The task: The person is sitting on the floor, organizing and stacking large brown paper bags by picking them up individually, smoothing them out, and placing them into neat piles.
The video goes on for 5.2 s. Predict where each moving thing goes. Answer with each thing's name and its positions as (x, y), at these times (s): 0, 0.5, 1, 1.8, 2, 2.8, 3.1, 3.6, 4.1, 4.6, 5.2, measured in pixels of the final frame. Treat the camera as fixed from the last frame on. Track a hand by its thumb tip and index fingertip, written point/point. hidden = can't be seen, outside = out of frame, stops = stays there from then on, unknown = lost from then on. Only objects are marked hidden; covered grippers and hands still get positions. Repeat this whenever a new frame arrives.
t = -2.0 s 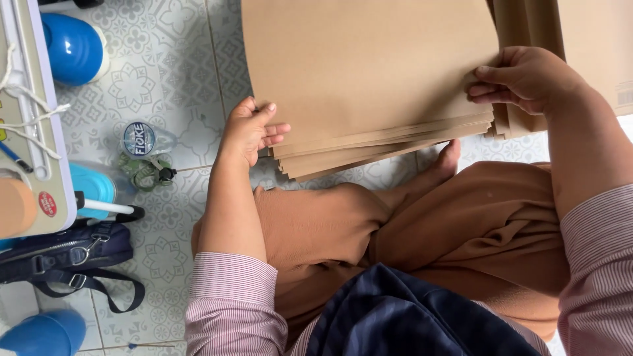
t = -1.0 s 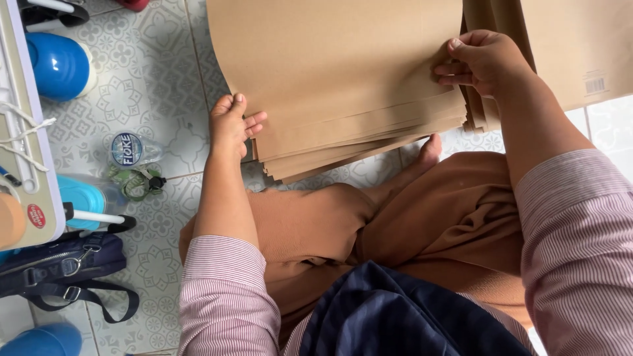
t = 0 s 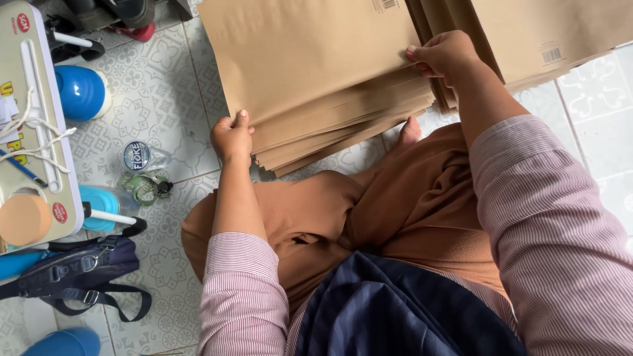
large brown paper bag with barcode: (312, 35) (306, 45) (311, 52) (312, 51) (310, 50) (304, 46) (305, 47) (305, 49) (310, 48) stops
left hand: (242, 114)/(244, 126) (242, 119)/(240, 135) (249, 123)/(245, 140) (252, 125)/(247, 134) (261, 112)/(264, 83) (338, 85)/(333, 63) (354, 92)/(335, 68) (353, 93)/(335, 69) (347, 97)/(339, 73) (305, 97)/(300, 77) (290, 108)/(253, 92)
right hand: (408, 52)/(420, 58) (404, 61)/(417, 67) (405, 71)/(421, 78) (406, 77)/(423, 81) (404, 76)/(424, 78) (400, 74)/(422, 82) (385, 80)/(409, 39) (407, 80)/(430, 41) (347, 96)/(346, 69) (347, 100)/(345, 73) (392, 74)/(404, 52)

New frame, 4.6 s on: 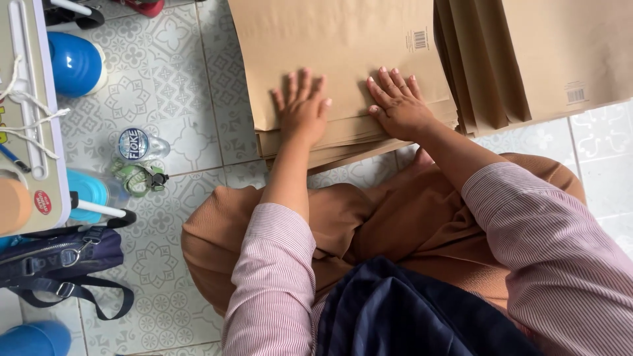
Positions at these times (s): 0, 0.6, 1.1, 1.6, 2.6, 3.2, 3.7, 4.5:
large brown paper bag with barcode: (338, 53) (338, 55) (342, 52) (339, 75) (345, 76) (317, 44) (326, 67) outside
left hand: (326, 100)/(322, 78) (311, 111)/(273, 89) (325, 118)/(328, 91) (337, 101)/(336, 90) (349, 85)/(316, 57) (277, 95)/(291, 80) (286, 97)/(257, 100) (518, 43)/(490, 3)
right hand: (369, 108)/(369, 80) (417, 87)/(430, 66) (429, 75)/(445, 33) (338, 57)/(337, 52) (376, 25)/outside (401, 66)/(402, 38) (413, 69)/(412, 62) outside

